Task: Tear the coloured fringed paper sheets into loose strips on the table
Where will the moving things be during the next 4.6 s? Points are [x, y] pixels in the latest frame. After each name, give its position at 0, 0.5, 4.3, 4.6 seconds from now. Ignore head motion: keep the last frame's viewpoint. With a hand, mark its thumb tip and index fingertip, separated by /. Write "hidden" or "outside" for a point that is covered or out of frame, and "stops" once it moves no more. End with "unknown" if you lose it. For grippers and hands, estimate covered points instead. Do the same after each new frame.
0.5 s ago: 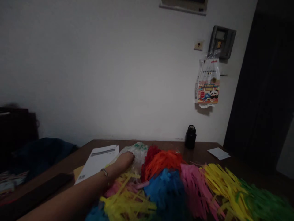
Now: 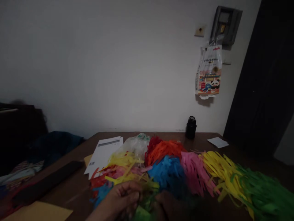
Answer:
green fringed paper sheet: [147, 206] [142, 219] [121, 191] [121, 191]
left hand: [139, 193]/[140, 193] [142, 209]/[141, 211] unknown

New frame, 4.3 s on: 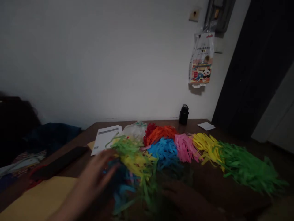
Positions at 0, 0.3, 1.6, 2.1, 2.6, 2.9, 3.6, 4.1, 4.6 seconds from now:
green fringed paper sheet: [158, 193] [167, 196] [158, 207] [160, 204] [151, 201] [151, 201] [154, 200] [148, 200] [149, 202]
right hand: [173, 205]/[159, 193] outside/[172, 197] outside/[158, 216] [169, 214]/[162, 219] [170, 201]/[165, 210] [165, 191]/[163, 196] [182, 202]/[170, 199] [161, 206]/[153, 204] [154, 211]/[149, 209]

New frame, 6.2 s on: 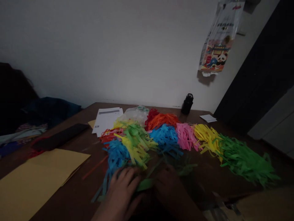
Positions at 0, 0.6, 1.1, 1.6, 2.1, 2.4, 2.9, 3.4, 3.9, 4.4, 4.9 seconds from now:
green fringed paper sheet: [147, 184] [146, 181] [150, 184] [146, 182] [152, 190] [152, 187] [151, 187] [148, 185] [151, 186] stops
left hand: [137, 188]/[144, 180] [132, 177]/[140, 175] [135, 193]/[150, 178] unknown
right hand: [153, 181]/[155, 189] [157, 187]/[151, 187] [158, 188]/[152, 192] [161, 185]/[154, 190] [160, 189]/[160, 193] [164, 181]/[164, 187] [163, 178]/[162, 182] [152, 182]/[152, 188] [160, 180]/[161, 186] [165, 179]/[164, 184] [163, 180]/[163, 186]

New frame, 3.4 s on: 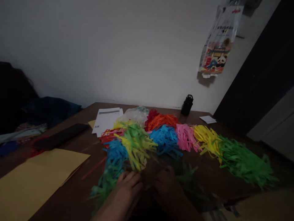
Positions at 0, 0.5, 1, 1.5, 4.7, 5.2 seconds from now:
green fringed paper sheet: [148, 185] [150, 187] [152, 186] [151, 186] [162, 147] [157, 150]
left hand: [140, 189]/[143, 195] [140, 184]/[141, 194] [139, 182]/[143, 188] [141, 182]/[141, 187] [145, 120]/[145, 118] [138, 120]/[138, 122]
right hand: [151, 183]/[152, 189] [160, 181]/[160, 187] [164, 180]/[163, 185] [162, 181]/[162, 187] [162, 134]/[161, 142] [159, 139]/[159, 146]

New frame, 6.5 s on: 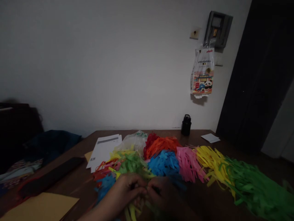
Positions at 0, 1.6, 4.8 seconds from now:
green fringed paper sheet: [146, 193] [144, 201] hidden
left hand: [146, 189]/[144, 194] [137, 198]/[143, 201] unknown
right hand: [150, 190]/[152, 200] [146, 199]/[143, 208] unknown

